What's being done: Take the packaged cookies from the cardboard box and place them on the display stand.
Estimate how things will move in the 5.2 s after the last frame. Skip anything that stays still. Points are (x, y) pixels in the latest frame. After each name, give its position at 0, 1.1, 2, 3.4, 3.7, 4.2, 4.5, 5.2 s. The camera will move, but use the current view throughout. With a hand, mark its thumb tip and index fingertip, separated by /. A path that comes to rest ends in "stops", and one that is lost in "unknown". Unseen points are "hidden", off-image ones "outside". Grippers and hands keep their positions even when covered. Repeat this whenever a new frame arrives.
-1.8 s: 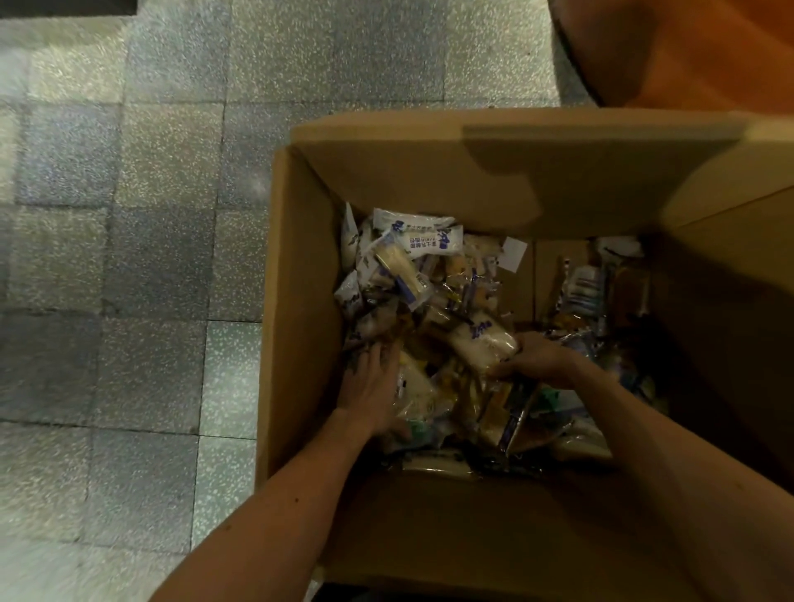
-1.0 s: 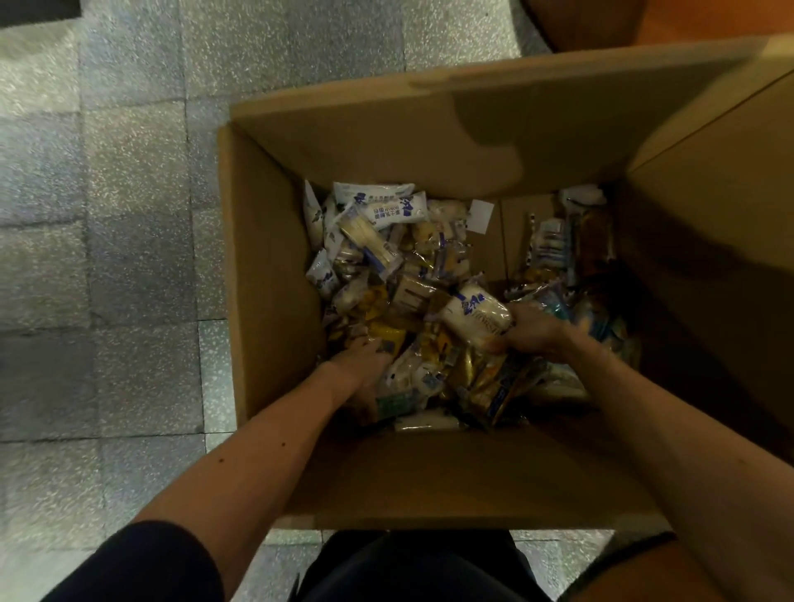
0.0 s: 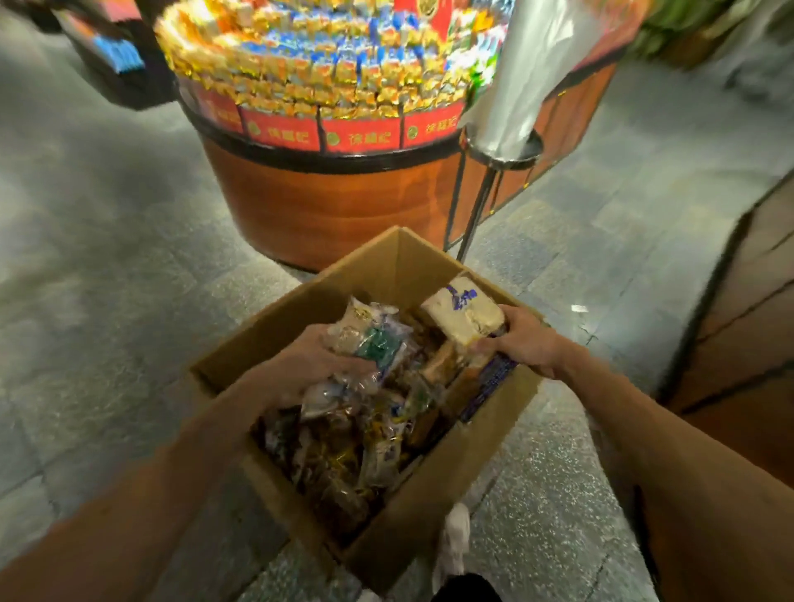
pale yellow cake packet with blue logo: (463, 312) hidden outside outside outside hidden hidden hidden
brown flat cake packet: (469, 379) outside outside outside outside outside outside outside
slim white snack packet: (325, 397) outside outside outside outside outside outside outside
yellow cake packet with green sachet: (371, 339) outside outside outside outside outside outside outside

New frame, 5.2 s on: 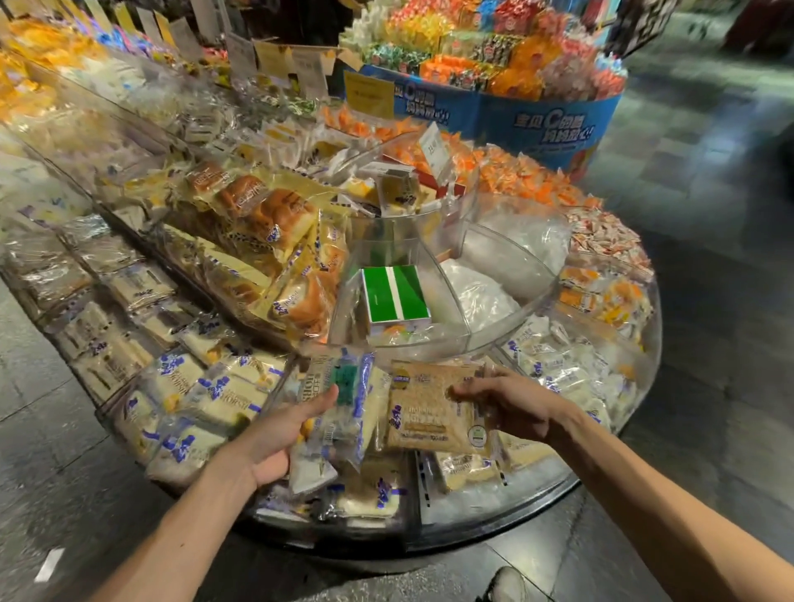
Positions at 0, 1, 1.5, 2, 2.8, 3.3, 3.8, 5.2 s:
brown flat cake packet: (434, 407) (204, 397) (7, 357) (26, 264) (80, 221) (38, 204) (38, 204) hidden
slim white snack packet: (311, 469) (84, 526) outside outside outside outside outside (205, 421)
yellow cake packet with green sachet: (339, 395) (85, 434) outside outside outside outside (5, 212) (169, 515)
left hand: (336, 386)/(337, 385) (102, 434)/(120, 435) outside outside outside outside outside (220, 398)/(231, 398)
right hand: (449, 394)/(449, 395) (208, 374)/(214, 381) outside/(28, 353) (26, 246)/(33, 257) (77, 224)/(93, 226) (27, 180)/(67, 214) outside/(30, 216) (156, 506)/(208, 512)

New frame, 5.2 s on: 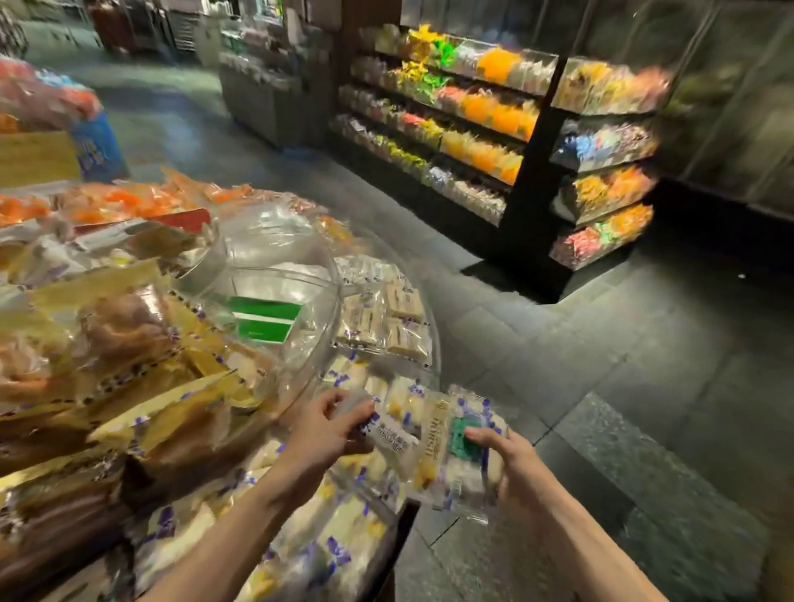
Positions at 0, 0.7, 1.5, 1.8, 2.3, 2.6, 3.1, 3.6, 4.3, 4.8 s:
slim white snack packet: (382, 431) (418, 346) (389, 255) (384, 247) hidden hidden hidden hidden hidden hidden
yellow cake packet with green sachet: (457, 449) (444, 317) (452, 235) (424, 221) (401, 211) (409, 214) (435, 231) (446, 283) (411, 370) (405, 371)
yellow cake packet with blue stripe: hidden hidden hidden hidden hidden hidden (421, 235) (423, 293) (404, 298) (439, 324)
left hand: (374, 405)/(368, 408) (423, 339)/(414, 328) (398, 255)/(387, 248) (390, 246)/(388, 247) (383, 220)/(388, 230) (414, 223)/(403, 229) (431, 251)/(426, 237) (439, 288)/(421, 299) (383, 371)/(355, 385) (415, 324)/(402, 338)
right hand: (459, 440)/(455, 428) (444, 305)/(429, 318) (450, 224)/(440, 244) (421, 218)/(414, 224) (394, 210)/(385, 217) (398, 212)/(387, 222) (397, 218)/(404, 235) (422, 271)/(392, 296) (390, 285)/(395, 290) (430, 316)/(410, 328)

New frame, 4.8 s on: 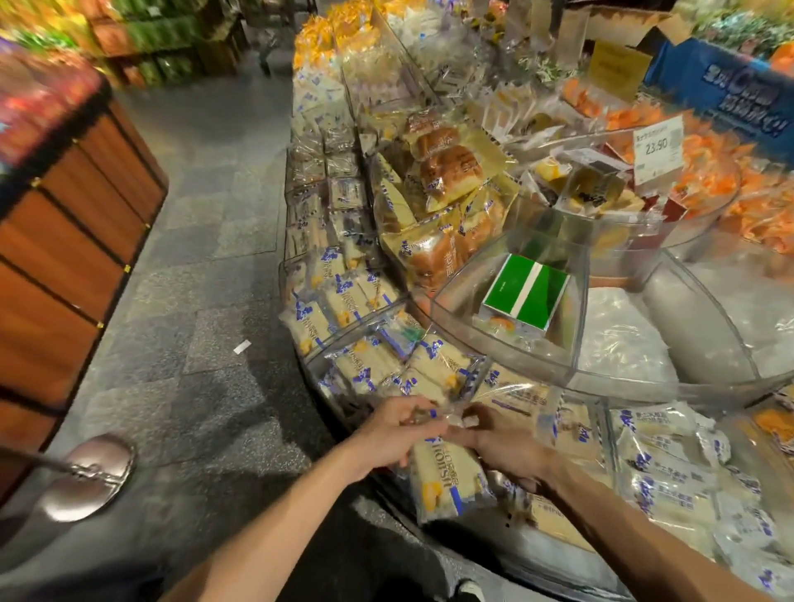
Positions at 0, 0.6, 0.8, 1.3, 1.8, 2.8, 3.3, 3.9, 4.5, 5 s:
yellow cake packet with green sachet: (405, 408) (401, 390) hidden hidden hidden hidden hidden hidden hidden hidden
yellow cake packet with blue stripe: (447, 474) (366, 425) (370, 355) (375, 357) hidden hidden hidden hidden hidden hidden
left hand: (444, 419)/(440, 409) (364, 398)/(356, 397) (374, 334)/(364, 331) (374, 333)/(368, 331) (281, 303)/(267, 316) outside outside outside outside outside
right hand: (433, 426)/(447, 419) (391, 437)/(410, 425) (365, 377)/(402, 365) (373, 376)/(398, 362) (302, 358)/(315, 362) outside outside outside outside outside

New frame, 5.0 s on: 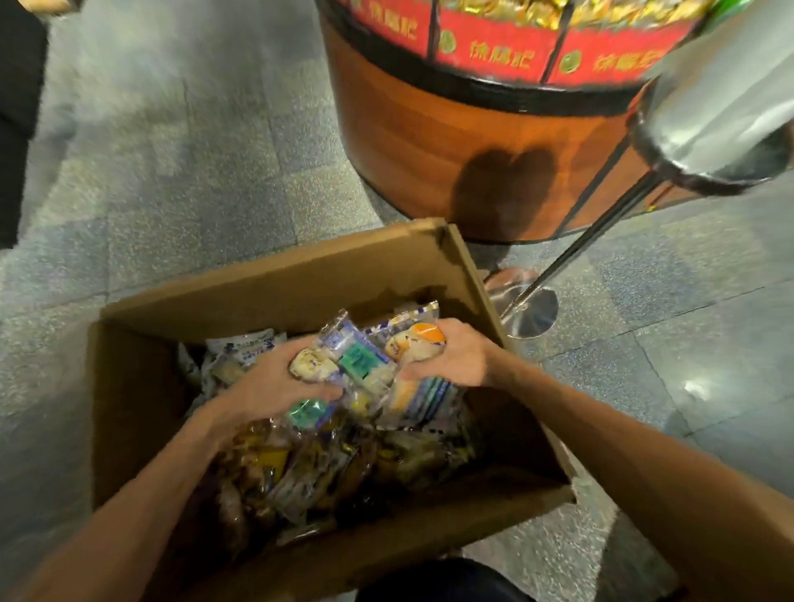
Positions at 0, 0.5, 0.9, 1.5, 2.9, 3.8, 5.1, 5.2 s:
yellow cake packet with green sachet: (310, 400) outside hidden hidden hidden outside outside outside
yellow cake packet with green sachet: (357, 364) outside hidden hidden hidden hidden hidden hidden
round orange pastry packet: (413, 338) outside hidden hidden hidden hidden hidden hidden
flat cake packet with dark blue band: (419, 400) outside hidden hidden hidden hidden hidden hidden
left hand: (343, 393)/(342, 361) outside unknown
right hand: (398, 376)/(406, 363) outside unknown

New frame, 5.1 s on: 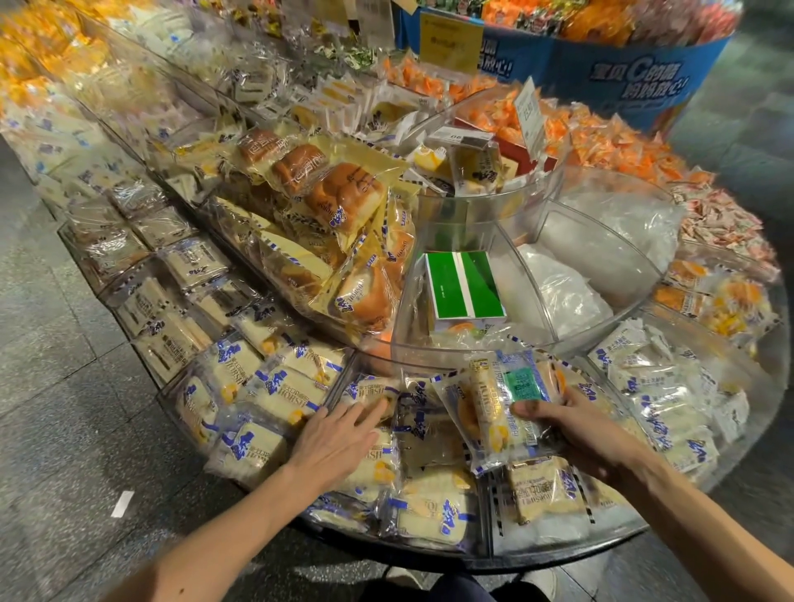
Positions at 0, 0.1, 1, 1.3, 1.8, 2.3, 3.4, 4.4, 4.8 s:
yellow cake packet with green sachet: (506, 401) (508, 402) (492, 409) (488, 399) (434, 365) (344, 379) hidden hidden hidden
round orange pastry packet: (465, 410) (466, 411) (449, 424) (439, 421) (493, 388) (507, 373) (451, 388) (408, 357) (483, 346)
flat cake packet with dark blue band: hidden hidden hidden hidden (485, 435) hidden hidden (486, 429) (574, 422)
left hand: (373, 439)/(377, 408) (366, 454)/(379, 418) (452, 400)/(440, 383) (447, 363)/(430, 360) (429, 351)/(406, 350) (341, 379)/(324, 367) (420, 444)/(440, 352) (413, 332)/(404, 352) (490, 322)/(472, 321)
right hand: (508, 411)/(535, 407) (518, 416)/(537, 411) (505, 424)/(508, 405) (490, 408)/(496, 406) (489, 408)/(472, 398) (517, 391)/(508, 389) (467, 402)/(457, 387) (498, 372)/(479, 379) (586, 391)/(571, 391)

